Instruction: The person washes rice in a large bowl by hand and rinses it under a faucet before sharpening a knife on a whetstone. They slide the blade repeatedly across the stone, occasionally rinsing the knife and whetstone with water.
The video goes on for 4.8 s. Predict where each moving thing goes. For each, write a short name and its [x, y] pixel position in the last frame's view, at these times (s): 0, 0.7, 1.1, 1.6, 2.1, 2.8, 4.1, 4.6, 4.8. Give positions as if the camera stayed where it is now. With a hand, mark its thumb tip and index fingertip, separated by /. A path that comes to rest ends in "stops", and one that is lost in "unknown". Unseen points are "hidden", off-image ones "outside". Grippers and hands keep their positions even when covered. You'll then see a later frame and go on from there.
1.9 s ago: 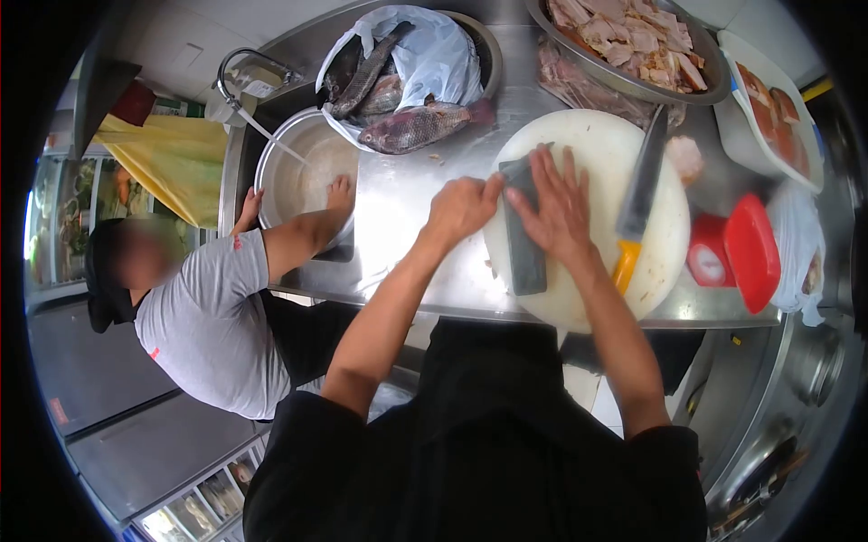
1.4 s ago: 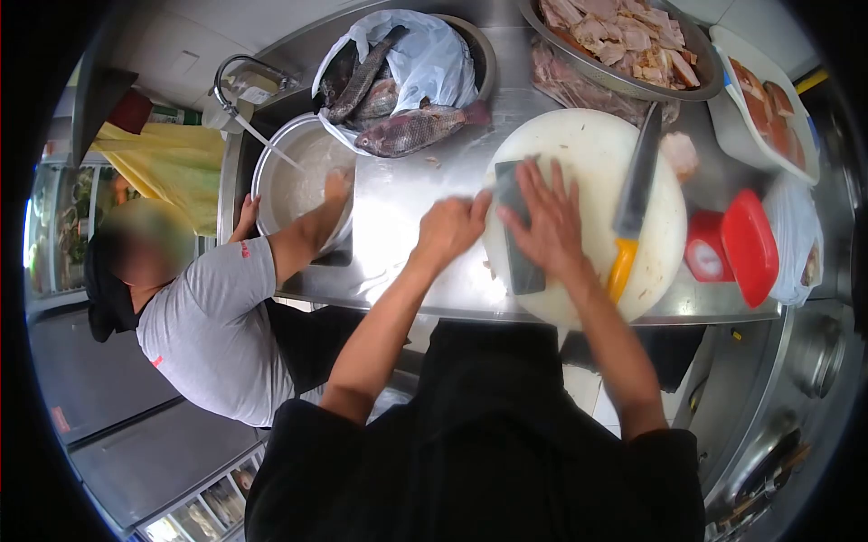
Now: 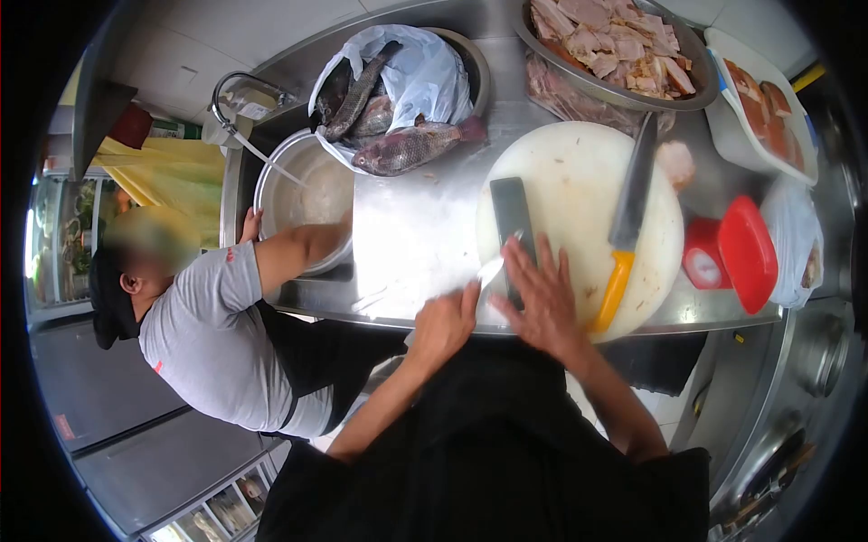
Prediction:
small steel knife: [487, 272] [482, 256] [484, 250] [492, 203] [486, 227] [486, 236] [477, 267] [478, 267] [485, 231]
left hand: [475, 283]/[467, 305] [470, 265]/[463, 290] [474, 259]/[466, 282] [482, 207]/[476, 231] [480, 234]/[472, 250] [481, 240]/[468, 267] [468, 276]/[459, 306] [468, 275]/[459, 301] [480, 237]/[466, 268]
right hand: [498, 286]/[511, 240] [498, 272]/[507, 231] [501, 269]/[512, 226] [506, 220]/[522, 175] [500, 240]/[519, 192] [499, 253]/[514, 207] [492, 282]/[505, 238] [490, 287]/[503, 241] [499, 249]/[513, 205]

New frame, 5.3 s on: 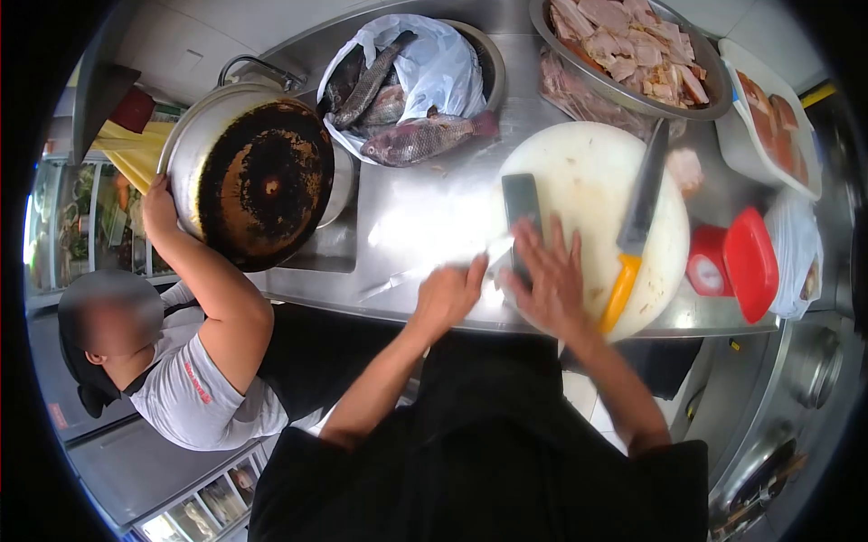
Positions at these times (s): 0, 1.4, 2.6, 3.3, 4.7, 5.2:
small steel knife: [494, 251] [500, 225] [491, 265] [492, 247] [502, 236] [503, 224]
left hand: [484, 257]/[469, 285] [494, 231]/[479, 263] [479, 276]/[469, 304] [480, 255]/[468, 284] [492, 241]/[480, 271] [496, 228]/[482, 259]
right hand: [506, 272]/[521, 227] [513, 244]/[526, 200] [507, 288]/[515, 246] [506, 266]/[518, 224] [512, 257]/[527, 213] unknown

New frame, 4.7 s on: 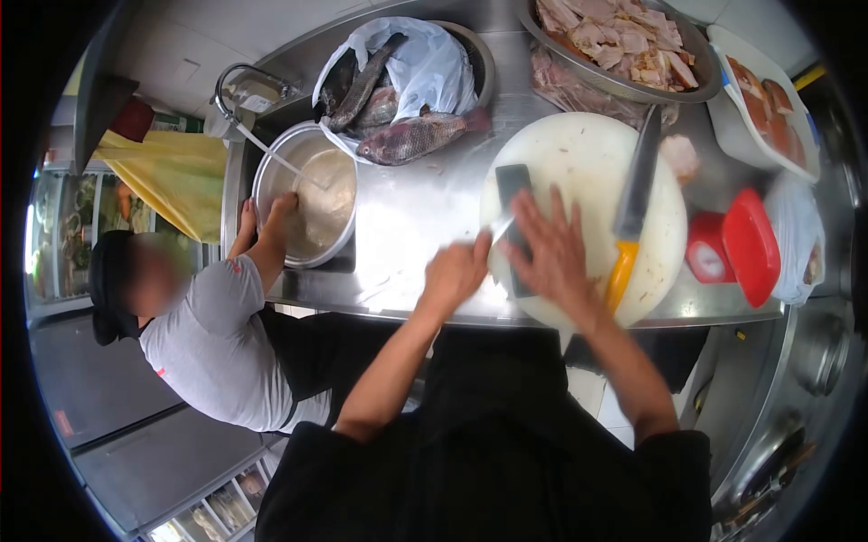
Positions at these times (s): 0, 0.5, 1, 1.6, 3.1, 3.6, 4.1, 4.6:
small steel knife: [496, 228] [498, 216] [499, 195] [497, 216] [498, 187] [482, 241] [504, 199] [486, 250]
left hand: [487, 233]/[476, 265] [490, 220]/[478, 253] [493, 199]/[478, 234] [488, 224]/[476, 256] [490, 187]/[483, 212] [477, 247]/[466, 274] [499, 203]/[479, 238] [480, 260]/[465, 290]

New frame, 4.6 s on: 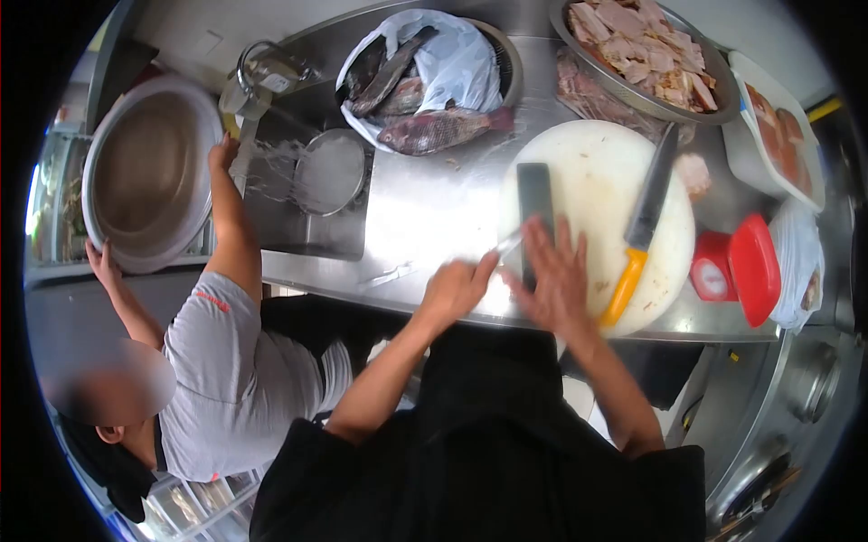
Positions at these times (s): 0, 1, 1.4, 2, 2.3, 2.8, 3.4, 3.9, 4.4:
small steel knife: [502, 248] [524, 177] [509, 186] [521, 189] [519, 188] [515, 213] [522, 176] stops
left hand: [495, 257]/[476, 286] [522, 178]/[498, 207] [513, 196]/[504, 226] [519, 195]/[500, 223] [520, 193]/[498, 218] [510, 222]/[488, 245] [518, 183]/[501, 209] stops
right hand: [508, 272]/[530, 223] [530, 196]/[549, 153] [556, 205]/[556, 151] [550, 210]/[553, 165] [539, 205]/[549, 158] [531, 226]/[547, 178] [533, 198]/[551, 152] [533, 194]/[548, 150] unknown

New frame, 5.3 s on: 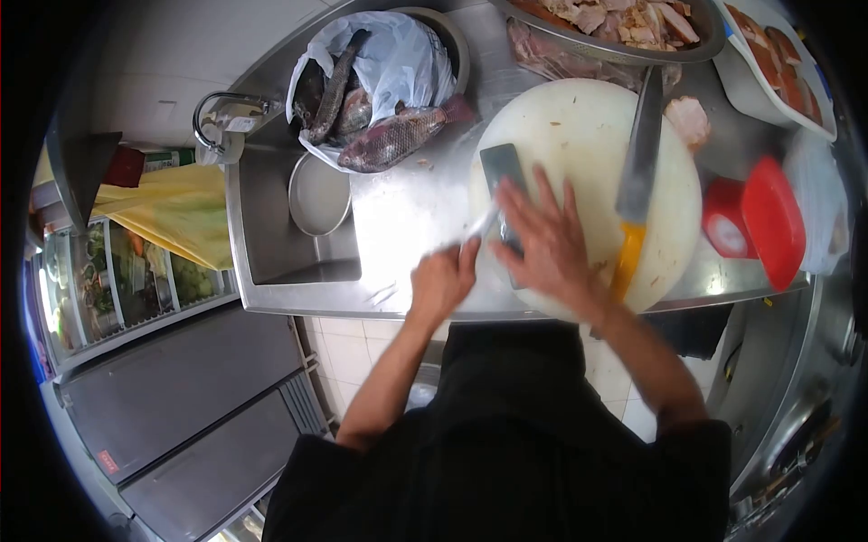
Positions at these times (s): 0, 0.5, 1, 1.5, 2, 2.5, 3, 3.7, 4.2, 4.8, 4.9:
small steel knife: [480, 228] [484, 237] [487, 242] [486, 250] [486, 246] [481, 161] [484, 197] [482, 172] [482, 155] [481, 171] [482, 231]
left hand: [475, 240]/[464, 263] [476, 250]/[465, 277] [482, 255]/[471, 280] [481, 261]/[469, 285] [480, 259]/[469, 282] [479, 167]/[468, 198] [479, 209]/[468, 233] [477, 182]/[466, 214] [476, 164]/[465, 195] [477, 182]/[463, 213] [476, 244]/[463, 273]
right hand: [498, 247]/[507, 193] [504, 258]/[508, 200] [506, 266]/[510, 202] [502, 275]/[512, 214] [504, 266]/[509, 209] [521, 182]/[508, 125] [522, 215]/[508, 160] [512, 191]/[504, 138] [507, 174]/[502, 121] [508, 190]/[505, 135] [510, 253]/[506, 195]

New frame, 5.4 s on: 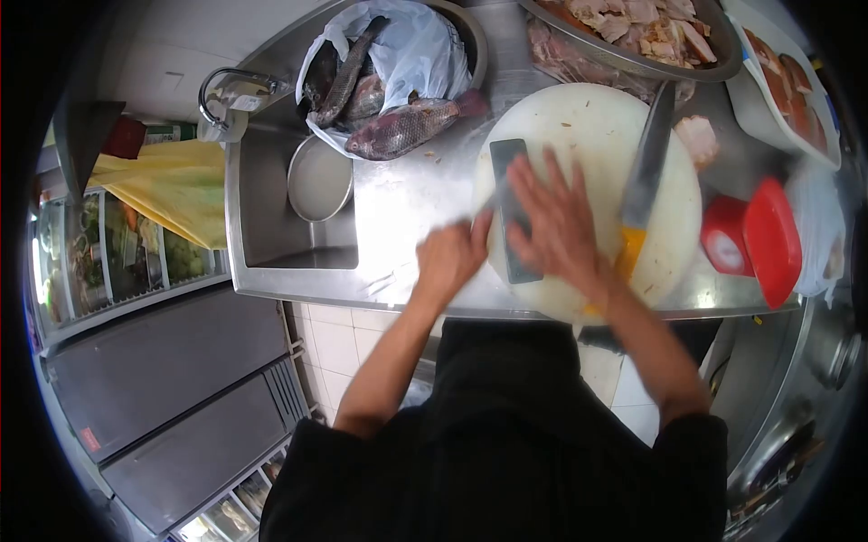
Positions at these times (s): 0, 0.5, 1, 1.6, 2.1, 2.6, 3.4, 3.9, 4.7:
small steel knife: [490, 205] [490, 198] [492, 179] [487, 208] [489, 189] [490, 186] [484, 220] [485, 233] [495, 145]
left hand: [486, 215]/[469, 244] [488, 207]/[471, 235] [489, 187]/[472, 217] [481, 221]/[466, 247] [486, 201]/[470, 228] [486, 197]/[470, 224] [480, 229]/[463, 254] [479, 242]/[464, 269] [491, 153]/[472, 180]
right hand: [518, 225]/[517, 169] [515, 216]/[517, 159] [517, 196]/[517, 141] [511, 229]/[512, 173] [516, 207]/[519, 155] [516, 200]/[517, 149] [509, 243]/[514, 187] [512, 250]/[513, 196] [514, 166]/[518, 112]

